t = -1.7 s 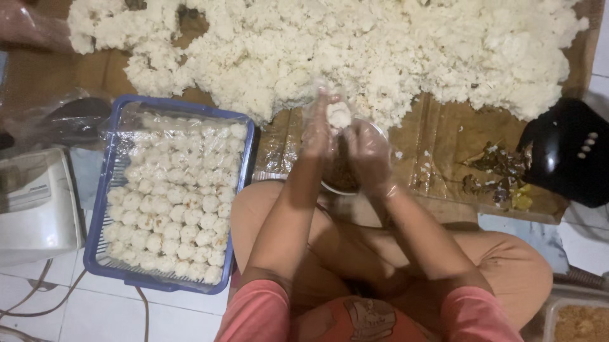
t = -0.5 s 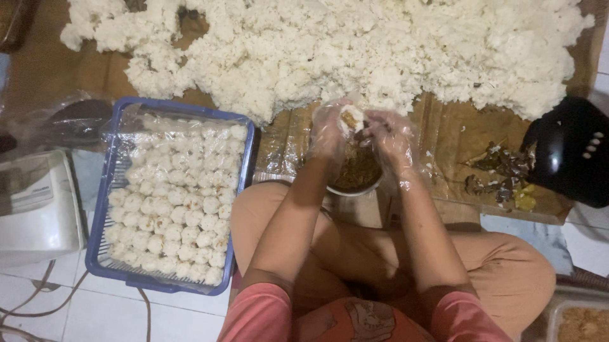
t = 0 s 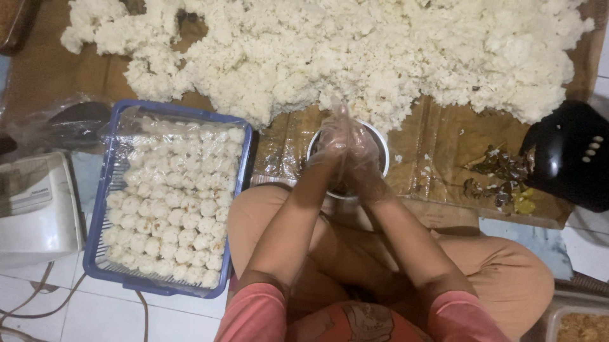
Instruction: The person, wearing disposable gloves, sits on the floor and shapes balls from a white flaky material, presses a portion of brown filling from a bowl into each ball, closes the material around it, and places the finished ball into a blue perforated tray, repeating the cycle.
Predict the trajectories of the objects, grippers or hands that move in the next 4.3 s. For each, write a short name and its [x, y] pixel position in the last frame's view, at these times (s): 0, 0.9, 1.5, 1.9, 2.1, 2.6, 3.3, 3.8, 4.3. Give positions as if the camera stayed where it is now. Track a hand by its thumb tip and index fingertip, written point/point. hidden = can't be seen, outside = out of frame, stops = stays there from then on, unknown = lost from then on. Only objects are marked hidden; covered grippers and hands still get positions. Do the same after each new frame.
white rice ball: [346, 138] [345, 134] [349, 135] [350, 138] [360, 132] [153, 181] hidden hidden hidden
white rice ball: hidden hidden hidden hidden hidden hidden hidden [371, 137] [335, 135]
left hand: [346, 114]/[343, 121] [341, 114]/[340, 119] [344, 111]/[340, 119] [355, 120]/[352, 123] [367, 117]/[367, 114] [161, 168]/[160, 166] [308, 126]/[306, 114] [348, 123]/[348, 118] [324, 112]/[337, 118]
right hand: [330, 137]/[337, 119] [341, 134]/[340, 133] [351, 133]/[348, 134] [382, 131]/[381, 128] [388, 120]/[392, 112] [385, 135]/[388, 134] [404, 126]/[405, 127] [374, 134]/[370, 134] [337, 145]/[342, 133]

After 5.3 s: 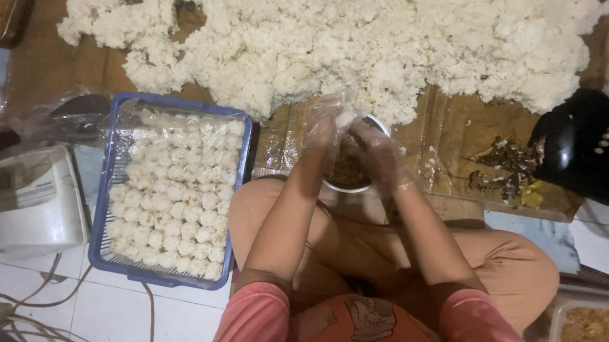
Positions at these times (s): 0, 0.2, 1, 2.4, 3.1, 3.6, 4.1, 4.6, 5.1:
white rice ball: [344, 117] [340, 114] [347, 117] [336, 122] [374, 117] [137, 158] hidden hidden hidden
left hand: [340, 108]/[336, 100] [343, 110]/[331, 102] [344, 109]/[343, 104] [333, 96]/[341, 104] [376, 107]/[375, 109] [139, 148]/[135, 142] [159, 171]/[145, 156] [357, 108]/[353, 91] [340, 110]/[341, 106]
right hand: [359, 149]/[355, 136] [363, 157]/[363, 155] [355, 125]/[359, 121] [337, 125]/[333, 113] [413, 89]/[416, 82] [408, 125]/[409, 112] [407, 113]/[407, 119] [402, 118]/[406, 110] [394, 124]/[400, 120]

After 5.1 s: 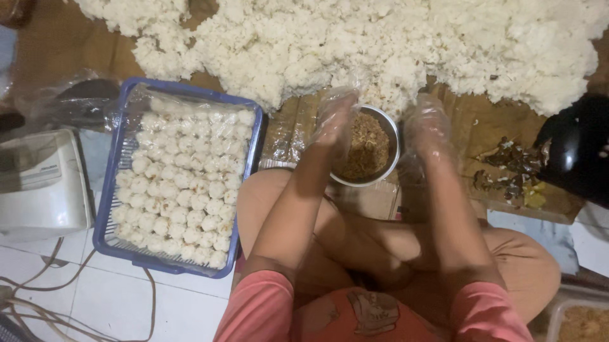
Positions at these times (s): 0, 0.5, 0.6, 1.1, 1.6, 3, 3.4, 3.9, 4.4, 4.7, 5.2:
white rice ball: hidden [350, 110] [353, 110] [365, 100] [358, 99] [357, 107] [357, 114] [361, 94] [361, 113] [360, 106] [354, 106]
left hand: [357, 94]/[356, 91] [354, 86]/[360, 87] [354, 88]/[362, 86] [363, 96]/[364, 81] [358, 86]/[352, 83] [340, 83]/[355, 90] [351, 89]/[359, 98] [352, 86]/[360, 94] [358, 93]/[349, 96] [348, 83]/[360, 94] [360, 97]/[362, 92]
right hand: [409, 112]/[414, 108] [349, 110]/[342, 99] [357, 97]/[350, 92] [369, 88]/[357, 80] [383, 129]/[389, 136] [361, 112]/[360, 99] [344, 127]/[348, 107] [371, 99]/[367, 88] [362, 108]/[359, 107] [382, 108]/[377, 100] [380, 116]/[378, 115]

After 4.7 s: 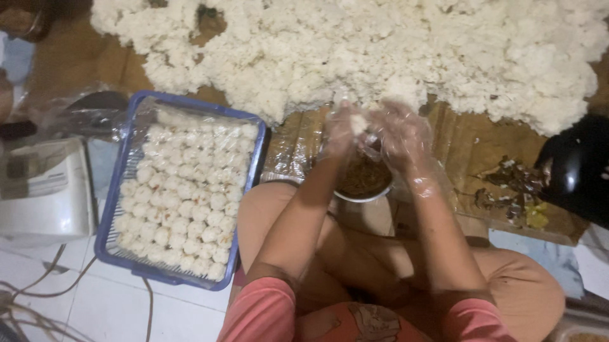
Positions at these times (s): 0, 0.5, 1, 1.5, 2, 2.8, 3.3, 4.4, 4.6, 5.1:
white rice ball: [359, 123] [353, 124] [123, 181] hidden hidden hidden hidden hidden hidden hidden
round metal bowl of brown filling: [363, 164] [363, 164] [363, 164] [363, 164] [363, 164] [363, 164] [363, 164] [363, 164] [363, 164] [347, 174]
large clump of white rice: hidden hidden hidden hidden hidden hidden hidden [347, 71] [351, 79] [390, 116]
left hand: [347, 101]/[359, 112] [359, 116]/[361, 110] [123, 171]/[109, 161] [102, 181]/[99, 165] [115, 174]/[114, 167] [129, 188]/[160, 144] [281, 134]/[294, 116] [330, 124]/[330, 117] [326, 138]/[324, 138] [317, 157]/[316, 156]
right hand: [380, 127]/[375, 119] [379, 134]/[378, 134] [402, 161]/[408, 146] [121, 184]/[130, 180] [114, 181]/[100, 179] [156, 319]/[120, 293] [332, 289]/[311, 281] [342, 59]/[345, 46] [340, 75]/[345, 65] [392, 105]/[394, 94]

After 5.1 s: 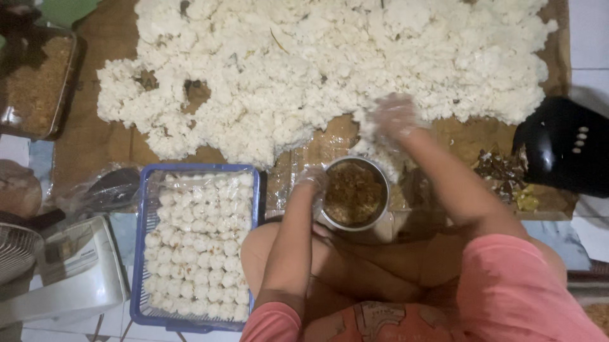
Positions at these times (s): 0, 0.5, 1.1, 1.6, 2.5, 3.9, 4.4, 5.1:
round metal bowl of brown filling: [353, 194] [344, 191] stops
large clump of white rice: [377, 138] [406, 144] [407, 132] [397, 135] [389, 132] [400, 143] [396, 148] [377, 138]
left hand: [323, 184]/[322, 183] [322, 169]/[319, 163] [410, 101]/[398, 86] [383, 128]/[391, 94] [387, 112]/[373, 108] [372, 118]/[369, 119] [395, 137]/[394, 127] [373, 141]/[369, 111]
right hand: [376, 129]/[376, 119] [415, 152]/[414, 133] [392, 144]/[409, 125] [394, 143]/[399, 119] [407, 113]/[411, 113] [420, 117]/[416, 110] [423, 131]/[422, 127] [414, 149]/[414, 144]

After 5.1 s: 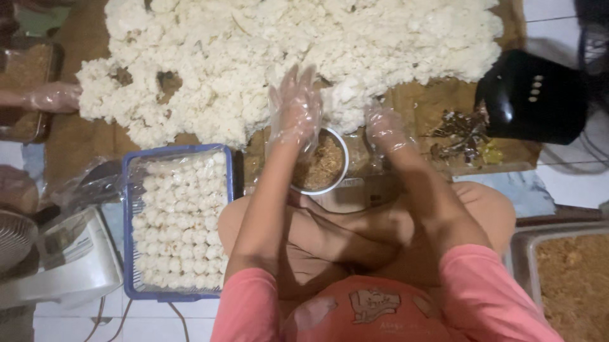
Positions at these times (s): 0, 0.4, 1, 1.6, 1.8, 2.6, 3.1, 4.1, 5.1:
white rice ball: hidden hidden hidden [355, 98] [313, 132] [316, 137] [313, 153] [305, 146] [305, 142]
round metal bowl of brown filling: [316, 161] [315, 158] [329, 155] stops
left hand: [318, 94]/[312, 67] [293, 118]/[287, 110] [300, 149]/[298, 147] [309, 122]/[314, 121] [301, 113]/[316, 117] [315, 123]/[319, 127] [308, 138]/[315, 129] [294, 116]/[317, 127] [299, 114]/[309, 118]
right hand: [367, 105]/[369, 102] [355, 118]/[358, 108] [345, 100]/[341, 99] [343, 99]/[344, 88] [308, 135]/[298, 135] [321, 164]/[323, 158] [316, 148]/[317, 141] [302, 142]/[293, 134] [294, 137]/[290, 131]

